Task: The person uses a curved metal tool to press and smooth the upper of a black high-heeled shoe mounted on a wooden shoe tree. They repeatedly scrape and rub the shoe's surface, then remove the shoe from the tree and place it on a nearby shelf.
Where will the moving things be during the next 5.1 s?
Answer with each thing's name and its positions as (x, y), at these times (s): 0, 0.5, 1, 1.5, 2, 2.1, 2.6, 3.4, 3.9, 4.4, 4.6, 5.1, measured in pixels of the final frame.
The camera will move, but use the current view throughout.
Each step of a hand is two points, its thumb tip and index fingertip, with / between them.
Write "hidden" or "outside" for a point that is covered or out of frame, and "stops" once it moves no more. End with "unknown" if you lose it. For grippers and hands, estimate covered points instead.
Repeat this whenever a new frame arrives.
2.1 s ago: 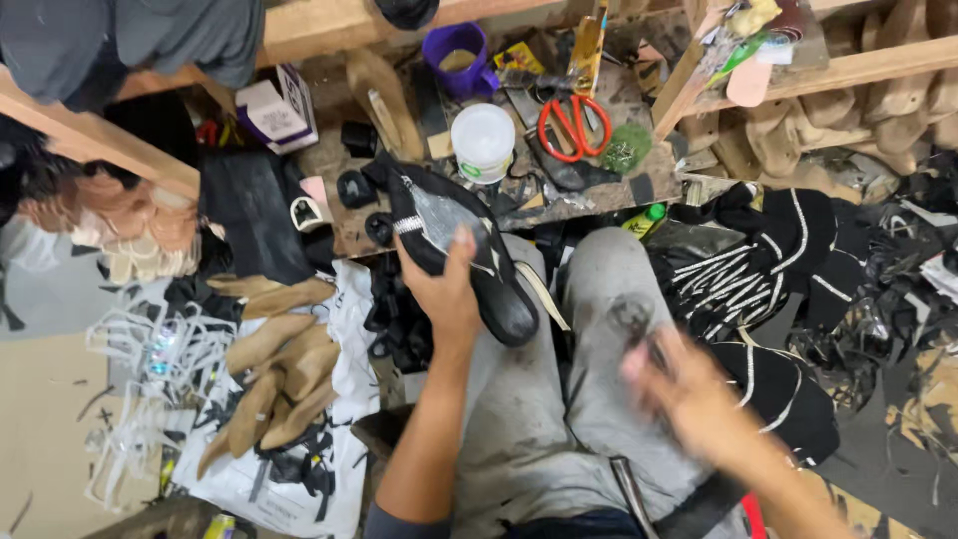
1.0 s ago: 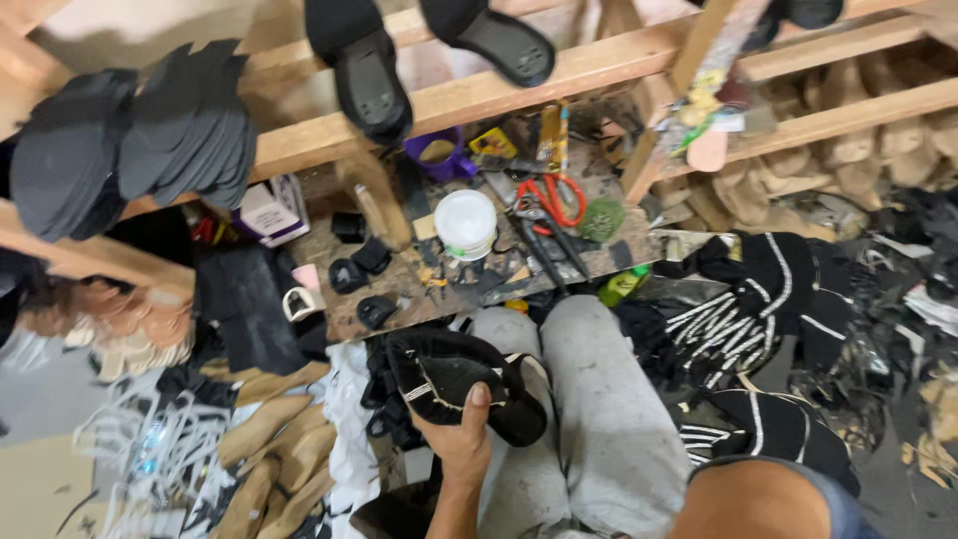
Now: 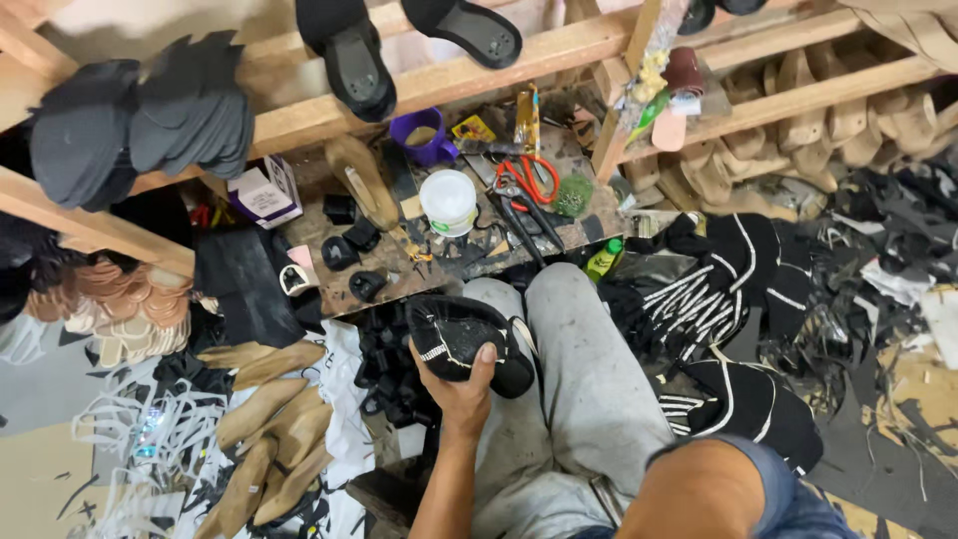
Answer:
black pointed shoe with rhinestone strap: (467, 343) (486, 329) (483, 318) (504, 342) (403, 313) (406, 311) (458, 300) (443, 301) (488, 313) (492, 322) (490, 322) (485, 313)
wooden shoe last: hidden (512, 375) (510, 376) (534, 385) (571, 401) (574, 385) (533, 474) stops
left hand: (485, 346)/(427, 320) (410, 311)/(462, 266) (408, 306)/(489, 263) (430, 296)/(506, 275) (321, 279)/(399, 243) (320, 280)/(395, 241) (375, 271)/(453, 232) (377, 290)/(457, 270) (426, 298)/(514, 295) (437, 298)/(507, 285) (437, 305)/(500, 288) (426, 300)/(521, 294)
right hand: outside (588, 410)/(532, 389) (552, 424)/(573, 359) (570, 422)/(578, 362) (633, 467)/(646, 408) (631, 443)/(644, 389) (532, 397)/(527, 360) (607, 370)/(598, 354) (549, 341)/(538, 345) (535, 323)/(526, 334) (534, 323)/(522, 331) (540, 344)/(535, 347)

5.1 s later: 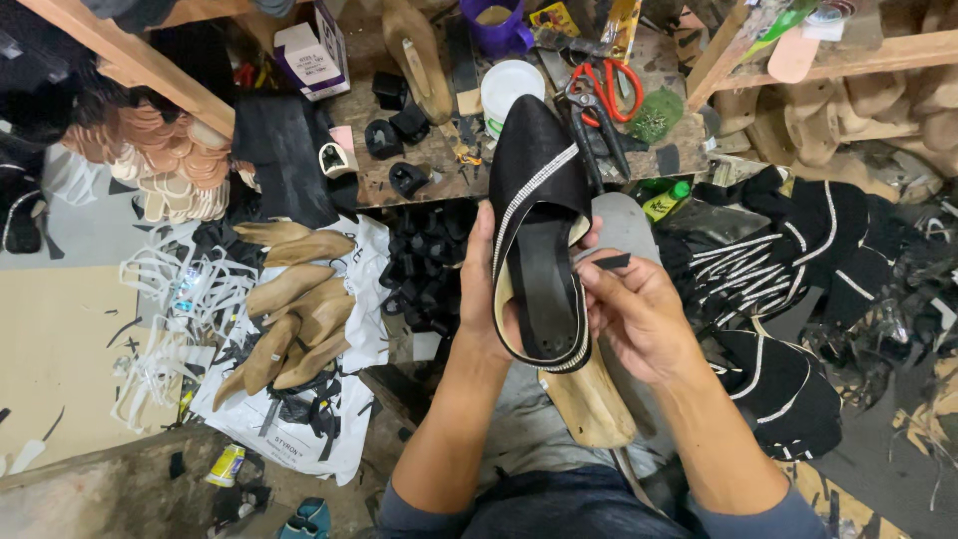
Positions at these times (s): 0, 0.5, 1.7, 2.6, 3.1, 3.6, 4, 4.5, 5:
black pointed shoe with rhinestone strap: (539, 228) (538, 241) (529, 252) (532, 269) (567, 259) (517, 270) (507, 248) (509, 252) (514, 253)
left hand: (478, 202)/(583, 214) (467, 218)/(583, 216) (464, 225)/(573, 232) (489, 258)/(487, 231) (535, 327)/(519, 274) (537, 337)/(532, 328) (511, 310)/(513, 306) (510, 318)/(510, 321) (513, 319)/(510, 326)
right hand: (591, 272)/(584, 275) (586, 306)/(581, 299) (582, 326)/(583, 313) (568, 311)/(569, 310) (581, 307)/(600, 318) (543, 309)/(555, 311) (522, 287)/(532, 282) (542, 298)/(539, 292) (547, 292)/(545, 290)

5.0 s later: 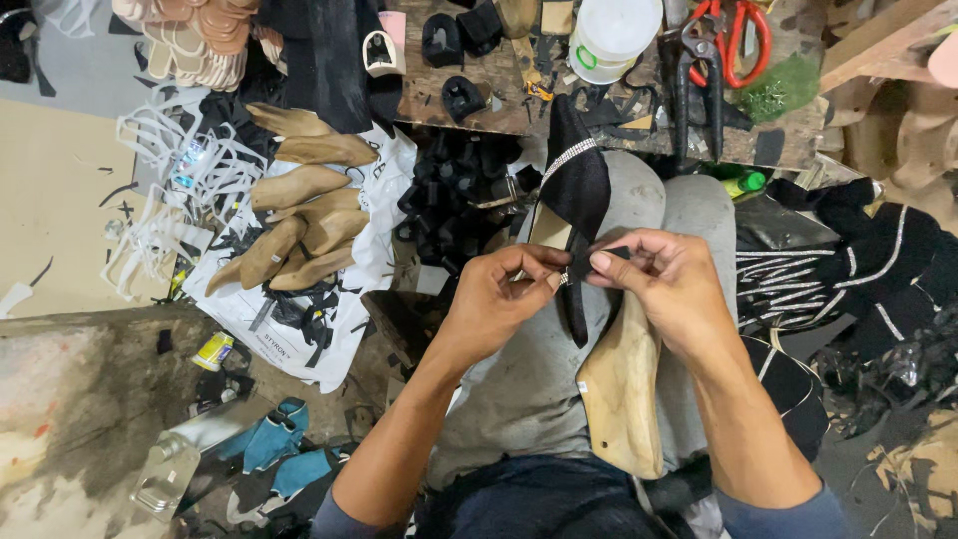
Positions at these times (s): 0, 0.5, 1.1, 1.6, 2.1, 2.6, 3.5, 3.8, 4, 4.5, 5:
black pointed shoe with rhinestone strap: (572, 210) (569, 201) (563, 209) (552, 217) (529, 231) (530, 226) (569, 231) (573, 227) (573, 230) (540, 192) (568, 195)
left hand: (552, 282)/(546, 289) (559, 264)/(556, 269) (558, 271)/(546, 276) (556, 280)/(541, 288) (522, 284)/(503, 286) (521, 281)/(500, 284) (545, 312)/(528, 274) (563, 301)/(556, 264) (554, 292)/(549, 287) (539, 264)/(540, 238) (442, 205)/(502, 186)
right hand: (597, 261)/(593, 258) (592, 246)/(591, 243) (589, 255)/(586, 252) (583, 263)/(579, 258) (556, 260)/(562, 259) (555, 261)/(562, 254) (573, 282)/(582, 229) (576, 280)/(586, 233) (579, 287)/(586, 237) (583, 313)/(631, 223) (634, 324)/(577, 276)

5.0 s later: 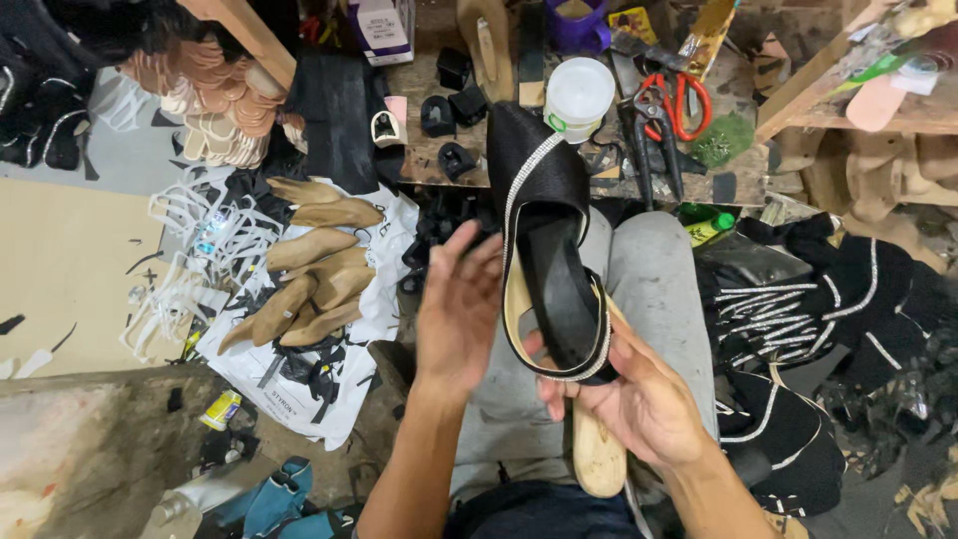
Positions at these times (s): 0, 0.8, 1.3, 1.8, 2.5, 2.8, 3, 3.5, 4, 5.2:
black pointed shoe with rhinestone strap: (546, 240) (524, 232) (554, 225) (555, 229) (541, 235) (516, 228) (527, 230) (517, 221) (520, 221) (528, 224)
left hand: (440, 254)/(491, 236) (466, 240)/(556, 242) (500, 265)/(599, 267) (520, 303)/(582, 256) (505, 280)/(560, 256) (472, 253)/(517, 225) (482, 258)/(541, 235) (460, 229)/(553, 241) (463, 216)/(556, 229) (466, 199)/(553, 187)
right hand: (613, 347)/(561, 309) (585, 377)/(590, 350) (587, 345)/(578, 321) (586, 342)/(622, 313) (599, 349)/(618, 331) (597, 341)/(597, 340) (579, 342)/(591, 295) (542, 384)/(558, 349) (534, 364)/(549, 328) (554, 298)/(585, 240)

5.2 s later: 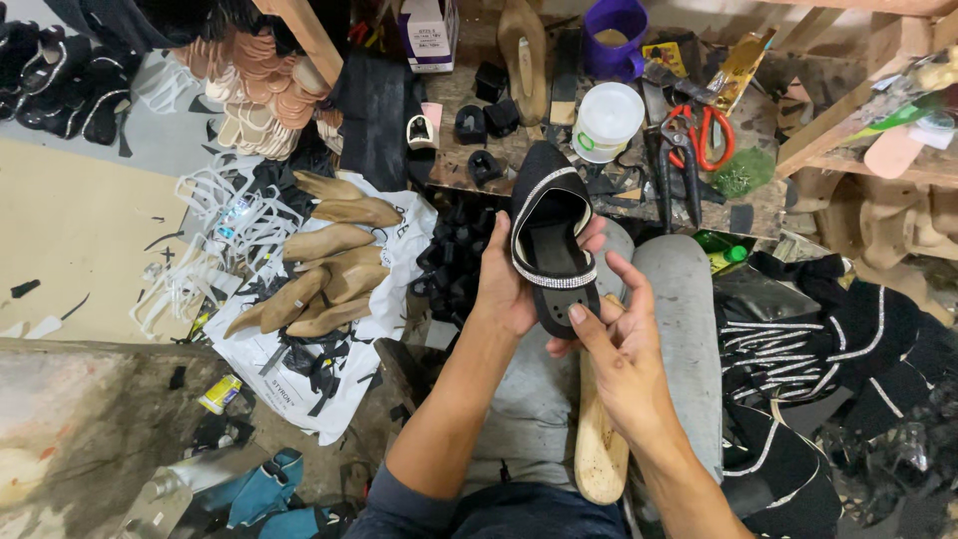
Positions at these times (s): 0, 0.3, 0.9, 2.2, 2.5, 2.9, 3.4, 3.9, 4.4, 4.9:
black pointed shoe with rhinestone strap: (554, 237) (567, 214) (569, 198) (598, 225) (579, 208) (579, 208) (570, 235) (555, 237) (558, 220) (822, 170)
left hand: (495, 207)/(580, 204) (484, 222)/(558, 219) (544, 272)/(578, 262) (576, 284)/(564, 265) (571, 267)/(565, 249) (575, 279)/(580, 256) (530, 285)/(596, 260) (513, 251)/(567, 245) (520, 282)/(573, 252) (588, 279)/(586, 232)
right hand: (574, 309)/(607, 257) (588, 313)/(630, 254) (555, 355)/(625, 267) (549, 398)/(573, 399) (547, 364)/(564, 330) (584, 323)/(578, 313) (599, 342)/(582, 334) (638, 326)/(651, 300) (632, 356)/(650, 320) (773, 296)/(776, 273)

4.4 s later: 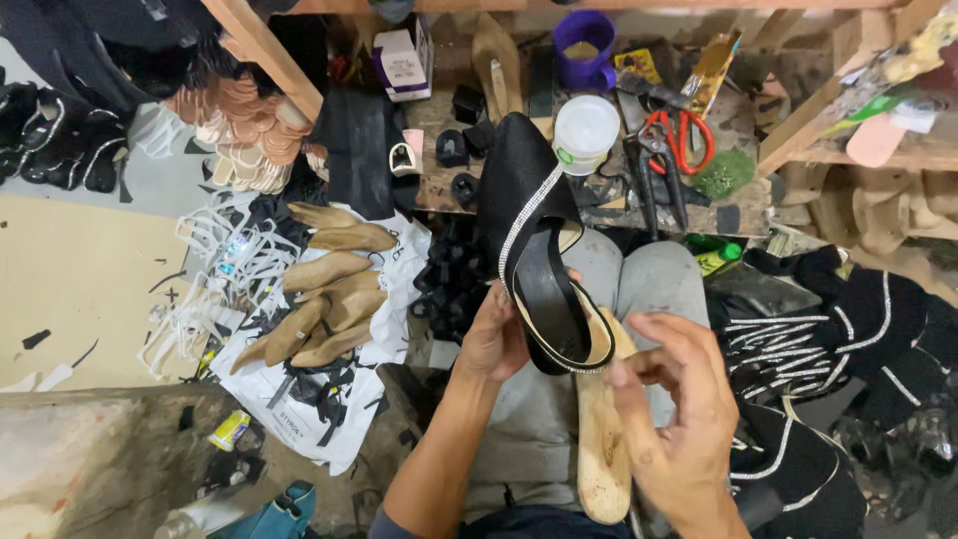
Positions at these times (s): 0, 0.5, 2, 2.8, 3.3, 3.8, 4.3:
black pointed shoe with rhinestone strap: (536, 240) (795, 170) outside stops
wooden shoe last: (603, 422) (603, 422) (602, 361) (588, 320) (593, 301) (580, 301) (575, 310)
purple plastic mug: (584, 51) (584, 51) (584, 51) (584, 51) (584, 51) (584, 51) (563, 66)
left hand: (505, 304)/(558, 268) (578, 291)/(573, 244) (589, 322)/(594, 311) (508, 273)/(527, 247) (556, 307)/(565, 283) (565, 104)/(545, 38) (602, 61)/(556, 12)
right hand: (620, 371)/(636, 333) (763, 297)/(764, 273) (598, 367)/(615, 328) (620, 366)/(628, 288) (601, 321)/(630, 291) (598, 330)/(629, 299) (592, 345)/(620, 308)

